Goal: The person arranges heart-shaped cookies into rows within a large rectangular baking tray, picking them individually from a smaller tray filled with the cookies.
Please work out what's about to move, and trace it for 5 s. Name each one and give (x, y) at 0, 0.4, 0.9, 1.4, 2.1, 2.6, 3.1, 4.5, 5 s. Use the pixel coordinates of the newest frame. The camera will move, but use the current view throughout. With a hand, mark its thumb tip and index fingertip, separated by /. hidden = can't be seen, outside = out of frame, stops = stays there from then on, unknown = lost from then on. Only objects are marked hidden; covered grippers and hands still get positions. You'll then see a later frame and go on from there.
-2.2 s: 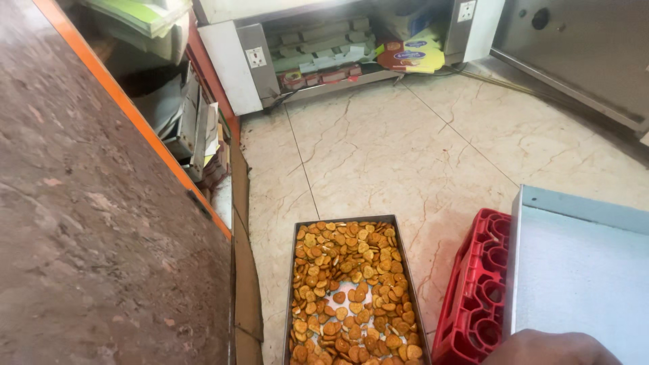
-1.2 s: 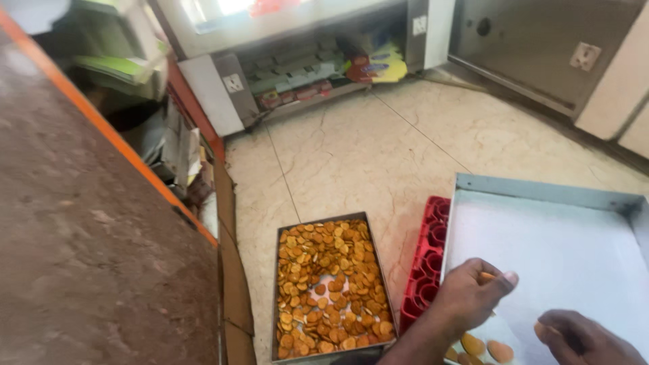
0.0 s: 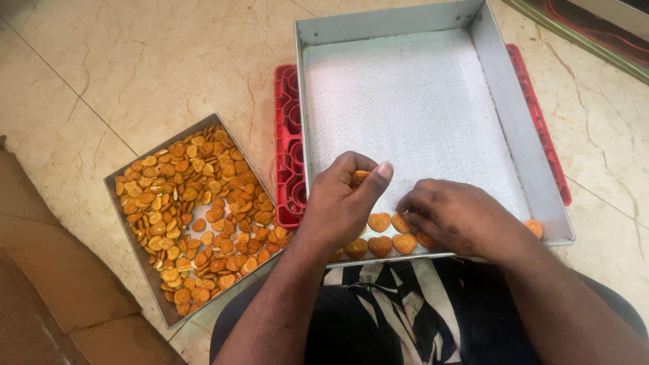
first handful of heart cookies: (360, 178) (362, 176) (379, 207) (385, 212) (370, 208) (372, 210) (405, 218) (370, 224) (367, 220)
heart-shaped cookie: hidden hidden hidden (395, 210) (425, 213) (425, 217) hidden (429, 218) (429, 218)
heart-shaped cookie: hidden hidden hidden hidden (372, 175) (378, 174) (413, 198) (454, 209) (452, 215)
left hand: (387, 166)/(379, 178) (386, 162)/(379, 178) (360, 165)/(383, 178) (378, 170)/(387, 181) (375, 184)/(380, 171) (378, 181)/(384, 173) (410, 200)/(409, 208) (380, 173)/(388, 191) (372, 171)/(382, 188)
right hand: (403, 222)/(404, 211) (404, 225)/(393, 211) (393, 218)/(390, 192) (409, 218)/(408, 203) (421, 214)/(429, 209) (421, 221)/(421, 211) (419, 208)/(406, 181) (458, 217)/(444, 196) (453, 222)/(445, 202)

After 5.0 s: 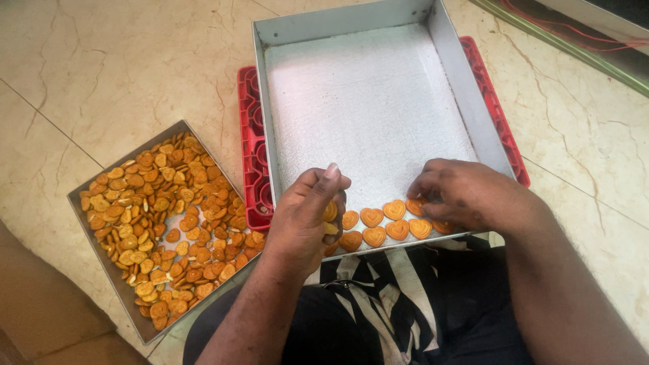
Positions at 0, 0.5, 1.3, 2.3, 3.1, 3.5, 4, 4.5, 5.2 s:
first handful of heart cookies: (331, 217) (321, 208) hidden hidden (335, 218) (332, 212) hidden hidden hidden
heart-shaped cookie: hidden (319, 198) hidden (437, 197) (436, 206) (435, 203) stops
heart-shaped cookie: hidden hidden hidden hidden hidden (332, 212) (394, 187) (461, 200) hidden
left hand: (331, 168)/(344, 184) (283, 158)/(324, 168) (289, 159)/(317, 164) (369, 188)/(370, 198) (336, 174)/(340, 179) (306, 162)/(331, 166) (334, 172)/(343, 167) (352, 176)/(341, 173) (165, 177)/(160, 180)
right hand: (418, 213)/(410, 193) (393, 201)/(388, 179) (263, 208)/(247, 154) (440, 191)/(449, 188) (432, 206)/(438, 199) (389, 215)/(391, 196) (400, 196)/(402, 190) (462, 195)/(465, 191) (441, 190)/(448, 174)

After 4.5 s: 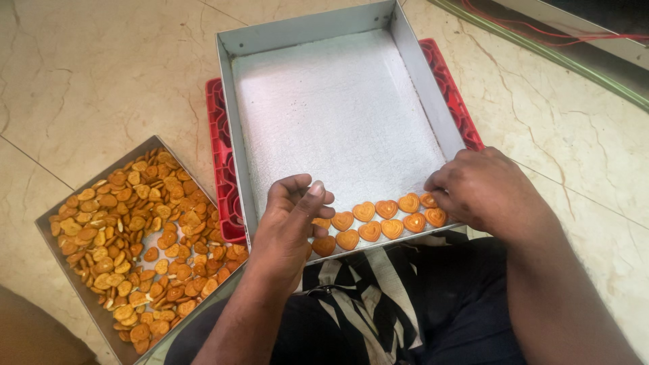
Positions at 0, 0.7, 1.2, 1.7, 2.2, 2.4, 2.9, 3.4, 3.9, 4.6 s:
second handful of heart cookies: hidden hidden hidden hidden (137, 265) (115, 275) (116, 269) (110, 271) (126, 195) (300, 202)
left hand: (317, 184)/(310, 181) (127, 198)/(123, 201) (172, 260)/(141, 258) (158, 262)/(135, 261) (141, 253)/(134, 262) (86, 262)/(99, 267) (112, 255)/(104, 253) (103, 262)/(102, 264) (101, 179)/(121, 169) (283, 182)/(302, 171)
right hand: (430, 194)/(433, 191) (410, 191)/(416, 174) (375, 198)/(378, 180) (377, 201)/(376, 181) (371, 199)/(375, 183) (369, 196)/(374, 181) (369, 199)/(373, 183) (369, 199)/(372, 186) (367, 206)/(370, 186) (345, 229)/(351, 221)

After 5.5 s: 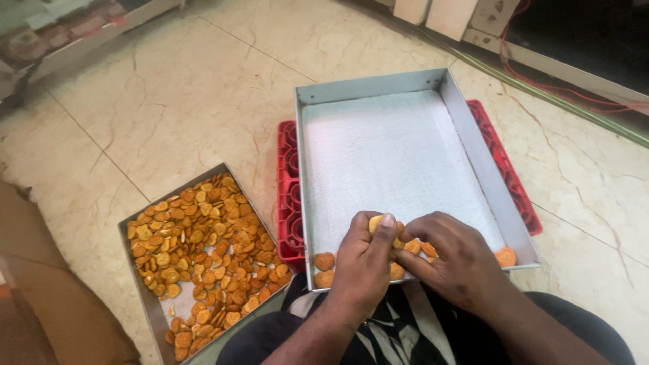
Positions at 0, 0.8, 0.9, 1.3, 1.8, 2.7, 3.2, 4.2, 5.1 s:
second handful of heart cookies: (383, 229) (382, 231) (383, 231) (385, 231) (385, 231) (379, 229) (379, 230) (356, 212) (288, 204)
heart-shaped cookie: hidden (494, 203) (484, 206) (492, 218) (502, 233) (496, 235) stops
heart-shaped cookie: hidden hidden hidden hidden hidden hidden hidden (354, 206) (325, 235)
left hand: (385, 214)/(395, 226) (386, 215)/(392, 229) (388, 215)/(393, 229) (391, 218)/(397, 231) (391, 217)/(398, 230) (383, 213)/(392, 225) (383, 212)/(391, 224) (358, 208)/(361, 190) (274, 174)/(293, 180)
right hand: (395, 255)/(407, 234) (493, 206)/(485, 185) (485, 206)/(482, 199) (489, 224)/(489, 214) (509, 233)/(508, 225) (520, 240)/(497, 227) (512, 240)/(498, 230) (396, 228)/(390, 203) (330, 232)/(334, 231)

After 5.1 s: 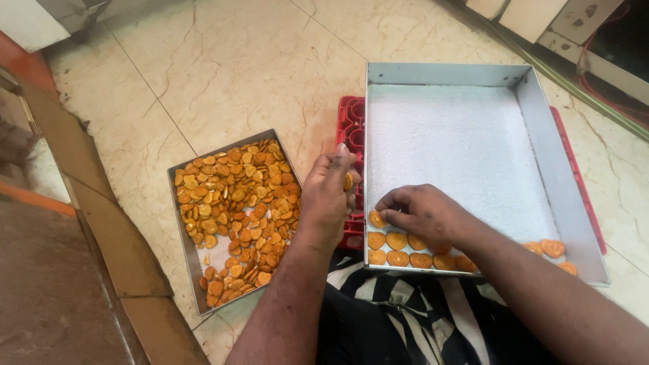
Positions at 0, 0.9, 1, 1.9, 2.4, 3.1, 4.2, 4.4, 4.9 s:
second handful of heart cookies: (348, 180) (360, 183) (371, 178) (368, 194) (378, 195) hidden hidden hidden hidden
heart-shaped cookie: hidden (363, 173) (379, 177) (395, 223) stops
heart-shaped cookie: hidden hidden hidden hidden (378, 194) (433, 194) (416, 226) stops
left hand: (342, 147)/(355, 158) (349, 157)/(356, 157) (374, 168)/(370, 158) (366, 161)/(368, 160) (347, 164)/(376, 149) (425, 206)/(404, 170) (250, 142)/(269, 153) (229, 186)/(218, 199) (275, 241)/(263, 231)
right hand: (383, 215)/(384, 216) (383, 205)/(384, 187) (387, 198)/(389, 172) (405, 221)/(406, 220) (394, 204)/(399, 186) (440, 199)/(440, 194) (424, 222)/(426, 214) (422, 220)/(425, 215) (417, 223)/(421, 218)

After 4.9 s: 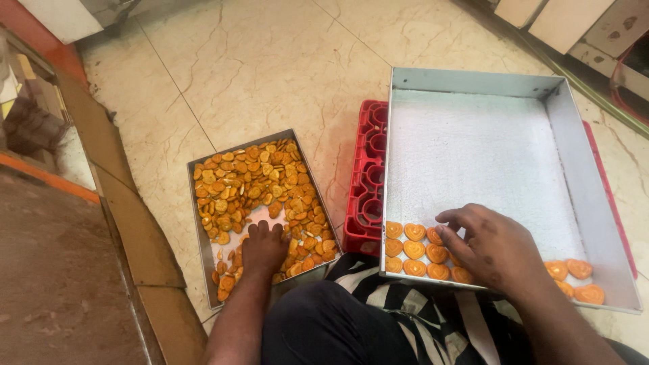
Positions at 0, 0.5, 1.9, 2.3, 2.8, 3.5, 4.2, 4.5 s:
third handful of heart cookies: hidden (237, 216) (470, 216) (476, 219) (427, 197) (434, 195) (460, 233) (442, 211)
heart-shaped cookie: hidden hidden (488, 209) (495, 212) (467, 233) (471, 239) stops
heart-shaped cookie: hidden hidden hidden hidden hidden hidden (489, 212) (510, 197)
left hand: (290, 238)/(279, 228) (224, 205)/(238, 205) (485, 183)/(490, 201) (494, 198)/(485, 205) (437, 156)/(441, 170) (436, 154)/(444, 177) (482, 203)/(479, 222) (462, 167)/(465, 190)
right hand: (440, 232)/(444, 227) (439, 230)/(444, 225) (481, 223)/(490, 196) (482, 223)/(494, 199) (471, 236)/(469, 230) (475, 225)/(471, 208) (492, 221)/(487, 205) (520, 201)/(514, 185)

